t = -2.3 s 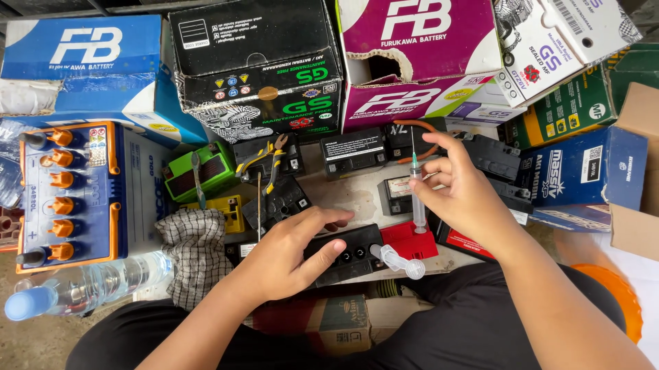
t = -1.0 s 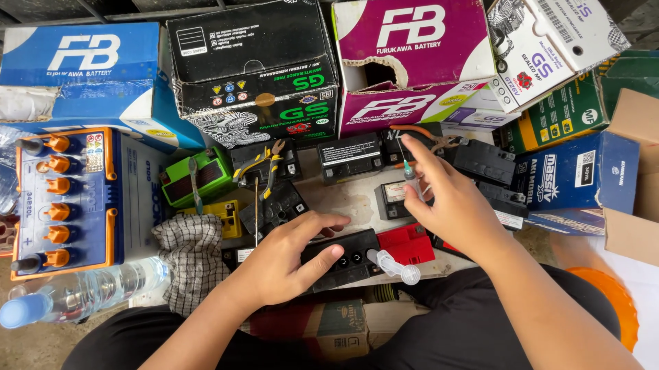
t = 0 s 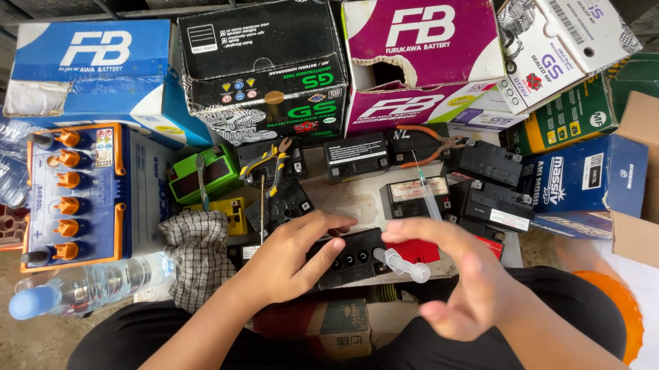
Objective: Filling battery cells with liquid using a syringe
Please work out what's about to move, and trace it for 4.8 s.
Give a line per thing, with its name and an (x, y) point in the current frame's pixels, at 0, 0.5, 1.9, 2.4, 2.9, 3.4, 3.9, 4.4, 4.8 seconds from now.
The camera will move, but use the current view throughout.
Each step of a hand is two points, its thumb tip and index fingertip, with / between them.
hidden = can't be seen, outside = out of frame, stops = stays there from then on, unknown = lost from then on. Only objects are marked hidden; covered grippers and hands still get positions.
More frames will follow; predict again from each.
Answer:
syringe with green-hubbed needle: (430, 203) (430, 203) (430, 203) (430, 203) (430, 203) (430, 203) (430, 203) (430, 203) (428, 183)
left hand: (336, 244)/(349, 225) (338, 248)/(350, 226) (333, 239)/(340, 209) (157, 148)/(182, 130) (335, 234)/(346, 223) (336, 235)/(349, 232) (339, 239)/(352, 227) (343, 243)/(352, 227) (343, 243)/(354, 226)
right hand: (423, 284)/(463, 243) (388, 272)/(401, 264) (393, 268)/(406, 252) (392, 271)/(400, 263) (391, 276)/(402, 268) (391, 278)/(399, 269) (389, 276)/(398, 270) (433, 205)/(444, 162) (423, 185)/(429, 154)

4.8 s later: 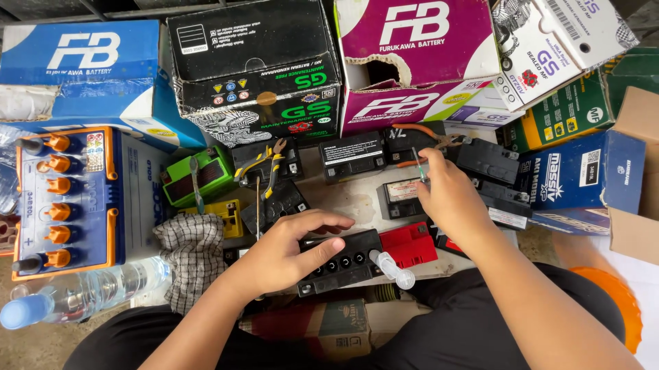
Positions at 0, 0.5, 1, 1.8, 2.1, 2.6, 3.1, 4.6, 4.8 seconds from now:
syringe with green-hubbed needle: (424, 182) (416, 190) (422, 189) (423, 204) stops
right hand: (420, 185)/(426, 153) (407, 187)/(408, 148) (413, 191)/(424, 137) (398, 294)/(404, 269) (390, 280)/(389, 273) (388, 278)/(395, 271) (388, 273)/(400, 266) (386, 273)/(393, 269) (385, 274)/(395, 269)

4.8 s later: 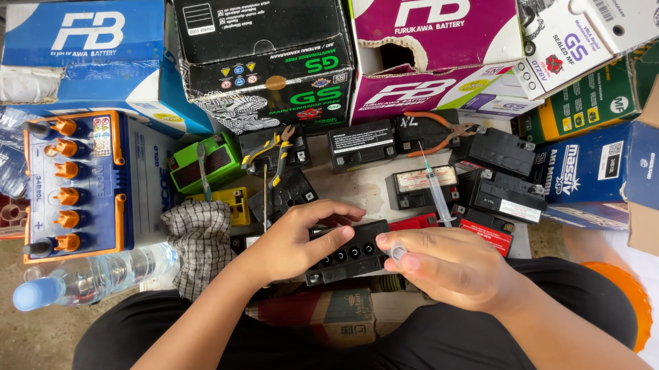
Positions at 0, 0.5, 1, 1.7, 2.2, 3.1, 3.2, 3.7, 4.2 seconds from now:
left hand: (347, 236)/(357, 219) (346, 236)/(356, 219) (346, 235)/(357, 218) (347, 236)/(357, 219) (348, 236)/(358, 219) (347, 237)/(363, 215) (347, 237)/(363, 198) (349, 236)/(366, 229) (351, 235)/(367, 228)
right hand: (394, 268)/(407, 263) (397, 268)/(404, 266) (396, 264)/(409, 263) (400, 271)/(399, 264) (395, 272)/(399, 263) (395, 263)/(403, 250) (394, 261)/(404, 250) (397, 263)/(408, 252) (396, 266)/(410, 263)

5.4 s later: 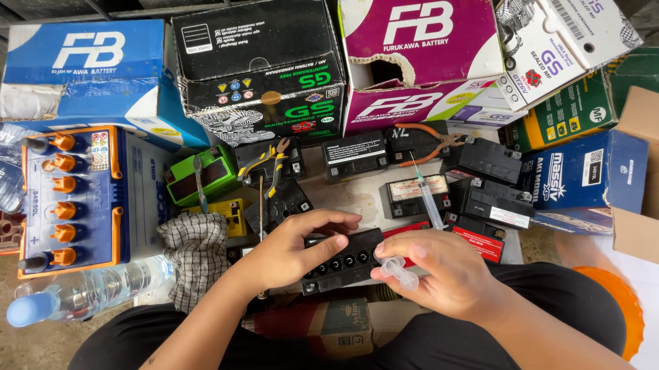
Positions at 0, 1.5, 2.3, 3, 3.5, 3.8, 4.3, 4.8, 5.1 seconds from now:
clear needleless syringe: (398, 271) (399, 259) (394, 260) (405, 259) (395, 258) (389, 256) stops
left hand: (342, 242)/(354, 224) (348, 246)/(363, 235) stops
right hand: (381, 270)/(408, 242) (395, 268)/(412, 254) (390, 272)/(399, 263) (400, 268)/(409, 246) (393, 268)/(402, 249) (391, 270)/(390, 262) (390, 269)/(391, 258) (388, 272)/(396, 265) (388, 274)/(389, 264)

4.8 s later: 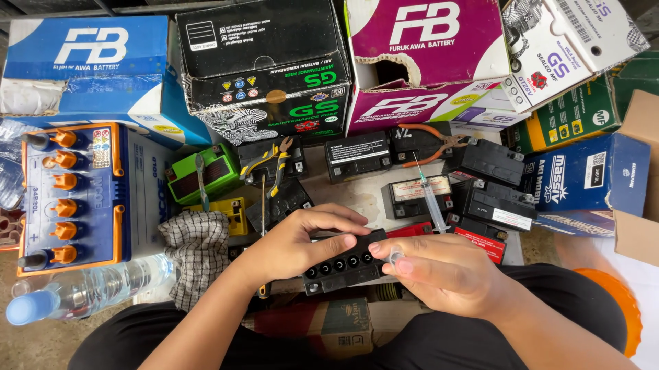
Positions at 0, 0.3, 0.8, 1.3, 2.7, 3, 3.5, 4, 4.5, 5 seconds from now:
syringe with green-hubbed needle: (432, 206) (432, 206) (432, 206) (432, 206) (432, 206) (432, 206) (430, 190) (421, 187) (418, 184) (420, 194)
clear needleless syringe: (395, 257) (393, 254) (395, 251) (396, 251) (448, 195) (437, 184) (424, 171) (420, 176) (426, 180) (411, 188)
left hand: (350, 241)/(364, 236) (351, 242)/(364, 237) (351, 242)/(364, 237) (350, 241)/(364, 236) (353, 242)/(366, 230) (353, 242)/(365, 226) (350, 237)/(363, 223) (288, 182)/(273, 144) (280, 182)/(269, 139) (271, 180)/(263, 144)
right hand: (392, 271)/(401, 264) (391, 273)/(393, 263) (390, 271)/(391, 260) (390, 271)/(390, 258) (436, 197)/(435, 176) (426, 183)/(432, 163) (418, 183)/(426, 163) (406, 178)/(413, 158) (403, 176)/(406, 154) (396, 188)/(395, 167)

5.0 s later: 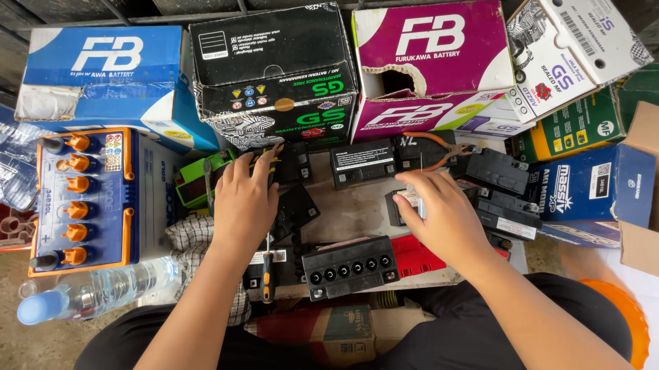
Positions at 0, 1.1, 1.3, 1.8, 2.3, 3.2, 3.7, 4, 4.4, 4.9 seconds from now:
syringe with green-hubbed needle: (422, 202) (539, 196) stops
clear needleless syringe: (414, 196) (412, 221) (410, 235) (501, 277) (582, 298) (545, 295) (546, 292) (544, 294) (541, 293) (536, 293)
left hand: (275, 186)/(269, 151) (312, 191)/(299, 162) (314, 190)/(304, 156) (517, 362)/(511, 331) (571, 322)/(582, 312) (526, 296)/(530, 307) (523, 290)/(522, 302) (518, 295)/(516, 302) (525, 316)/(506, 309) (514, 308)/(499, 308)
right hand: (399, 196)/(397, 175) (407, 219)/(394, 200) (401, 238)/(406, 225) (475, 293)/(510, 286) (546, 317)/(576, 302) (527, 310)/(545, 303) (537, 303)/(545, 310) (542, 302)/(551, 308) (537, 301)/(545, 296) (530, 295)/(541, 291)

